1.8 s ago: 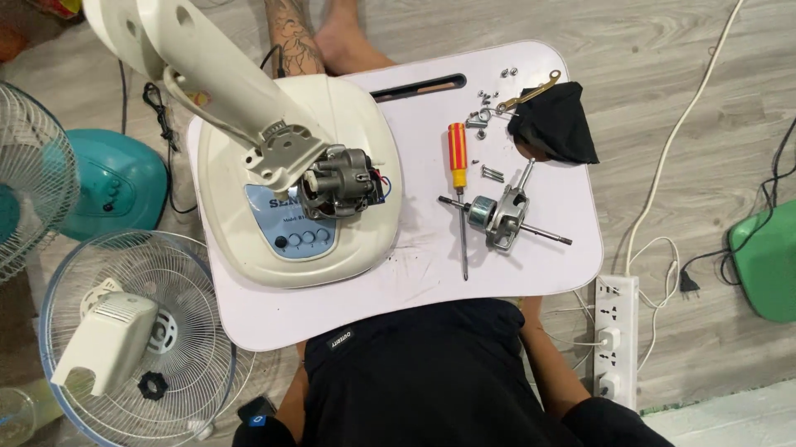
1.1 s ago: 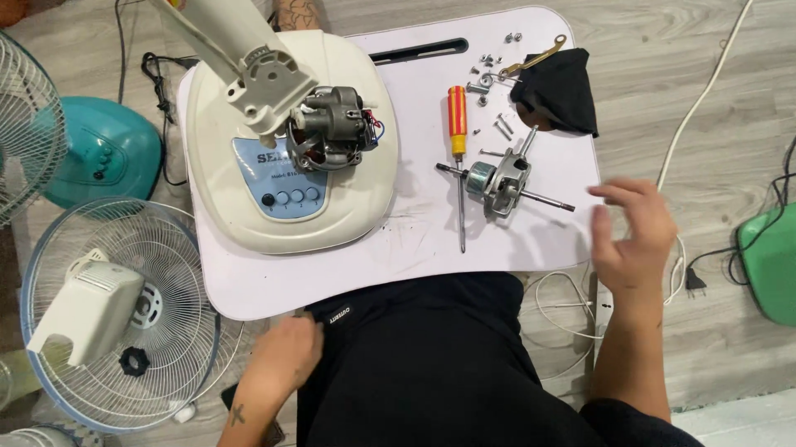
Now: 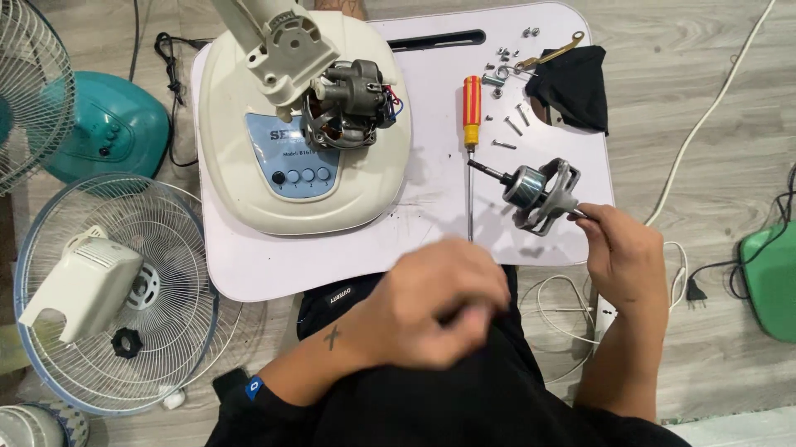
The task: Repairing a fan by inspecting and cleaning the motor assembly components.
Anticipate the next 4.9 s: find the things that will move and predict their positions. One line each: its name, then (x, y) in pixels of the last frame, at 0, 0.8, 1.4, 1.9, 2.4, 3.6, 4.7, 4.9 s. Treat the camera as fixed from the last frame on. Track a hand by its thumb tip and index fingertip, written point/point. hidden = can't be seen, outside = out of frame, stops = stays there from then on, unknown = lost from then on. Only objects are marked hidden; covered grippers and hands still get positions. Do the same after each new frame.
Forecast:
metal motor rotor with shaft and end housing: (539, 194) (494, 243) (456, 219) (460, 232) (467, 234) (481, 241) (484, 233) (482, 232)
left hand: (483, 311)/(497, 302) (512, 307)/(502, 192) (476, 287)/(460, 192) (487, 304)/(463, 191) (489, 298)/(458, 186) (503, 299)/(470, 193) (501, 296)/(467, 214) (500, 294)/(450, 200)
right hand: (583, 222)/(577, 209) (531, 246)/(514, 266) (511, 242)/(516, 225) (529, 260)/(514, 242) (525, 235)/(536, 231) (553, 237)/(526, 244) (463, 305)/(502, 179) (461, 301)/(495, 178)

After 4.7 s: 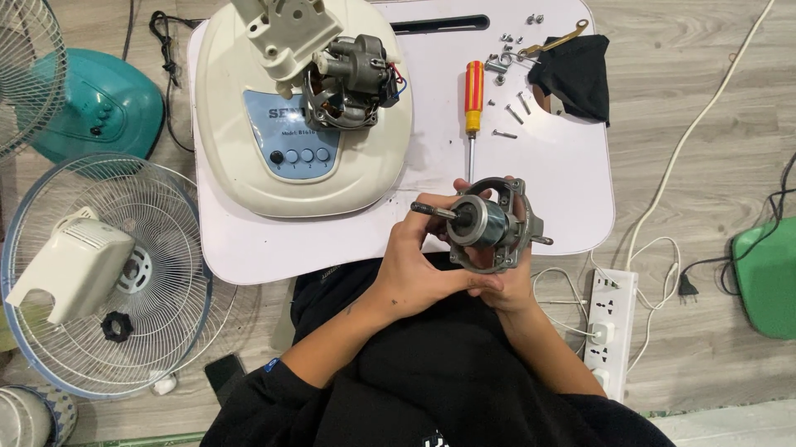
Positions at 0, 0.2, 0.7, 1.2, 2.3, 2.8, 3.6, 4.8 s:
metal motor rotor with shaft and end housing: (485, 225) (483, 223) (465, 223) (467, 235) (467, 238) (465, 237) (472, 233) (471, 227)
black cloth: (575, 76) (575, 76) (575, 76) (572, 66) (690, 97) (703, 145) (540, 206) (522, 204)
left hand: (501, 287)/(469, 204) (501, 285)/(452, 190) (485, 284)/(450, 198) (466, 293)/(457, 205) (468, 286)/(456, 211) (467, 281)/(453, 210) (470, 277)/(456, 191) (466, 271)/(451, 187)
right hand: (462, 296)/(504, 171) (460, 292)/(497, 170) (523, 199)/(515, 175) (569, 107)/(579, 95) (759, 117)/(777, 94) outside/(777, 143) (558, 244)/(561, 245) (474, 239)/(516, 252)

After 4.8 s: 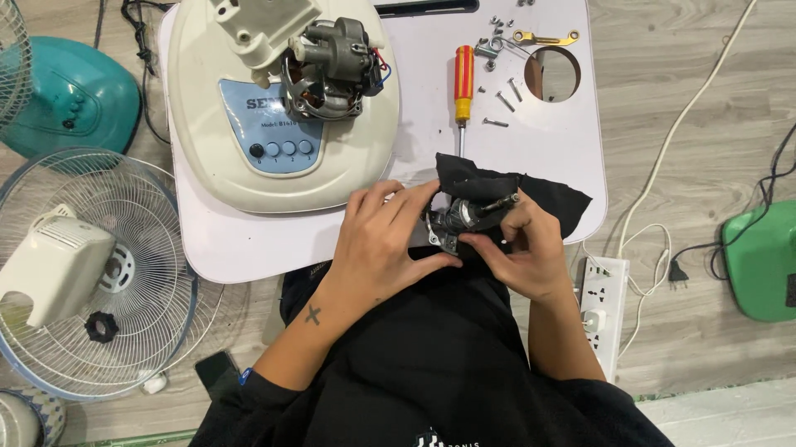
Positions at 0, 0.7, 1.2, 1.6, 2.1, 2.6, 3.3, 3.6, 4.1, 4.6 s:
metal motor rotor with shaft and end housing: (463, 219) (446, 225) (440, 241) (439, 250) (400, 258) (417, 257) (435, 267) (433, 211) (417, 212) (404, 207)
black cloth: (516, 199) (506, 202) (479, 230) (512, 258) (570, 232) (502, 227) (482, 235) (483, 234) (483, 232) (488, 225)
left hand: (458, 264)/(441, 178) (457, 282)/(444, 191) (418, 265)/(449, 232) (385, 248)/(440, 202) (370, 203)/(434, 257) (373, 198)/(442, 287) (393, 189)/(427, 258) (355, 180)/(423, 185) (416, 267)/(402, 168) (399, 241)/(396, 174)
right hand: (466, 231)/(509, 245) (455, 251)/(503, 248) (452, 273)/(508, 276) (576, 267)/(585, 272) (659, 207)/(707, 203) (540, 192)/(551, 193) (464, 248)/(470, 227) (463, 235)/(472, 225) (476, 253)/(511, 203) (505, 204)/(490, 203)

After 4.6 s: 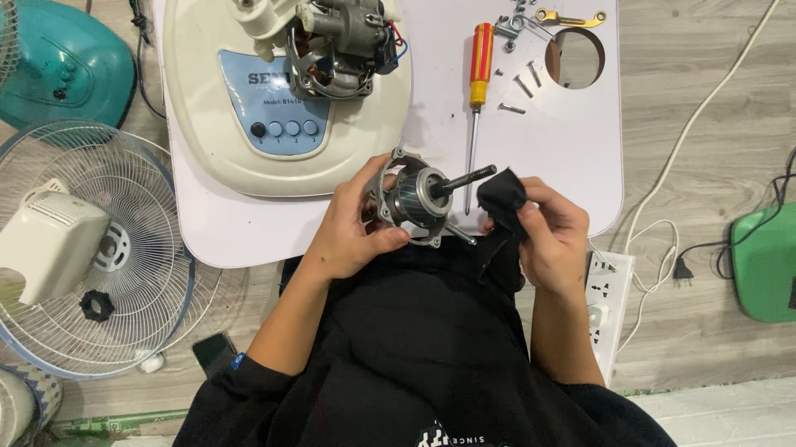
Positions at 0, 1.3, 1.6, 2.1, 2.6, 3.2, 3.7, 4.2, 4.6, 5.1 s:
metal motor rotor with shaft and end housing: (414, 199) (400, 183) (400, 184) (396, 182) (396, 184) (394, 177) (415, 201) (429, 209) (430, 208) (439, 215)
black cloth: (500, 221) (534, 224) (566, 226) (554, 200) (592, 220) (591, 201) (516, 239) (481, 215) (475, 219) (461, 252)
left hand: (408, 236)/(406, 162) (385, 203)/(390, 158) (383, 205)/(392, 155) (380, 207)/(389, 158) (381, 208)/(392, 158) (380, 202)/(388, 151) (399, 243)/(394, 167) (427, 254)/(434, 167) (431, 267)/(446, 172) (436, 262)/(448, 173)
right hand: (519, 200)/(503, 198) (530, 210)/(538, 221) (641, 221)/(613, 217) (609, 173)/(596, 187) (695, 198)/(631, 194) (635, 215)/(634, 181) (494, 234)/(524, 244) (469, 218)/(480, 210) (467, 210)/(484, 212) (463, 227)/(490, 244)

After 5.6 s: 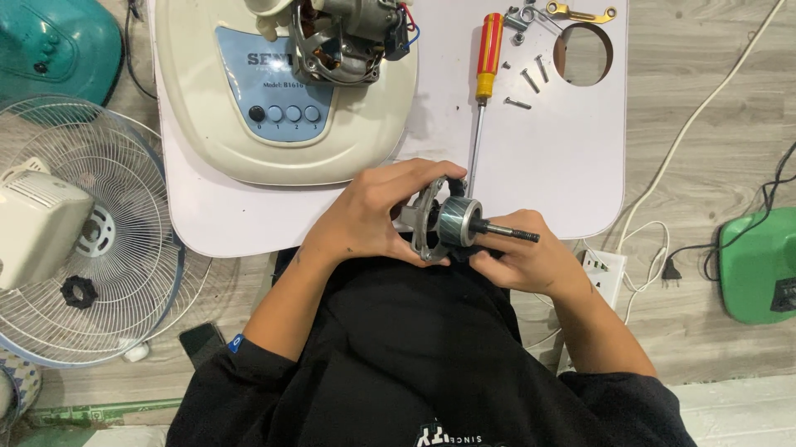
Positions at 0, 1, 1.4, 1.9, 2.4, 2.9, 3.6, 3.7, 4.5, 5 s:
metal motor rotor with shaft and end housing: (448, 220) (422, 199) (417, 201) (411, 195) (429, 199) (400, 195) (404, 208) (403, 209) (409, 234) (425, 258)
black cloth: (464, 255) (482, 242) (458, 235) (445, 231) (452, 235) (491, 221) (467, 243) (459, 250) (487, 239) (485, 258)
left hand: (452, 260)/(462, 173) (437, 261)/(436, 149) (432, 256)/(430, 154) (425, 248)/(420, 148) (442, 253)/(444, 155) (407, 259)/(414, 148) (401, 276)/(427, 165) (402, 277)/(426, 165) (433, 280)/(424, 157) (429, 249)/(434, 211)
right hand: (471, 245)/(485, 260) (477, 217)/(471, 212) (464, 213)/(466, 220) (443, 215)/(447, 222) (456, 217)/(470, 229) (498, 213)/(496, 229) (466, 249)/(486, 255) (459, 257)/(483, 264) (492, 255)/(507, 275) (489, 292)/(503, 297)

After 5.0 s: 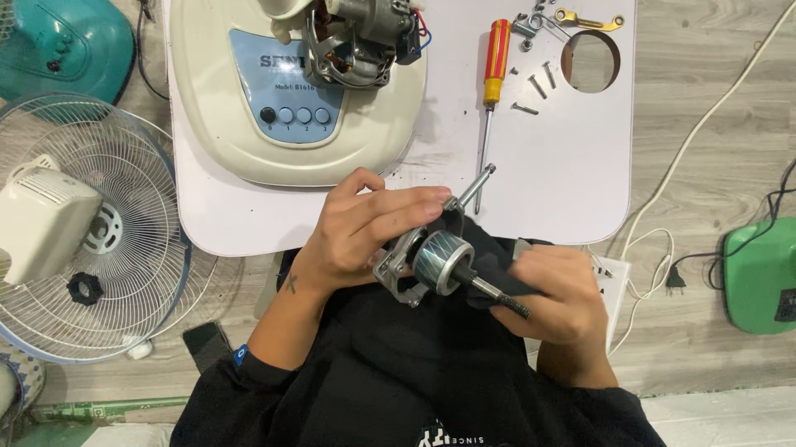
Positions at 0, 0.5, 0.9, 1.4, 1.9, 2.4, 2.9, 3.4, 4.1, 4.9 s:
metal motor rotor with shaft and end housing: (430, 257) (434, 242) (425, 233) (406, 202) (432, 214) (430, 227) (426, 249) (435, 247) (435, 238) (438, 235)
black cloth: (489, 258) (446, 275) (434, 270) (500, 258) (494, 227) (468, 246) (487, 251) (463, 279) (476, 268) (455, 272)
left hand: (434, 248)/(440, 210) (435, 230)/(442, 193) (425, 245)/(433, 180) (435, 265)/(415, 141) (407, 247)/(443, 218) (402, 249)/(434, 230) (415, 320)/(443, 226) (430, 314)/(451, 203) (424, 302)/(446, 198) (433, 297)/(449, 193)
right hand: (493, 292)/(506, 297) (448, 274)/(455, 285) (444, 270)/(441, 280) (518, 267)/(526, 270) (511, 225)/(513, 247) (484, 242)/(480, 250) (491, 263)/(506, 274) (468, 274)/(480, 287) (484, 243)/(492, 262) (452, 255)/(469, 271)

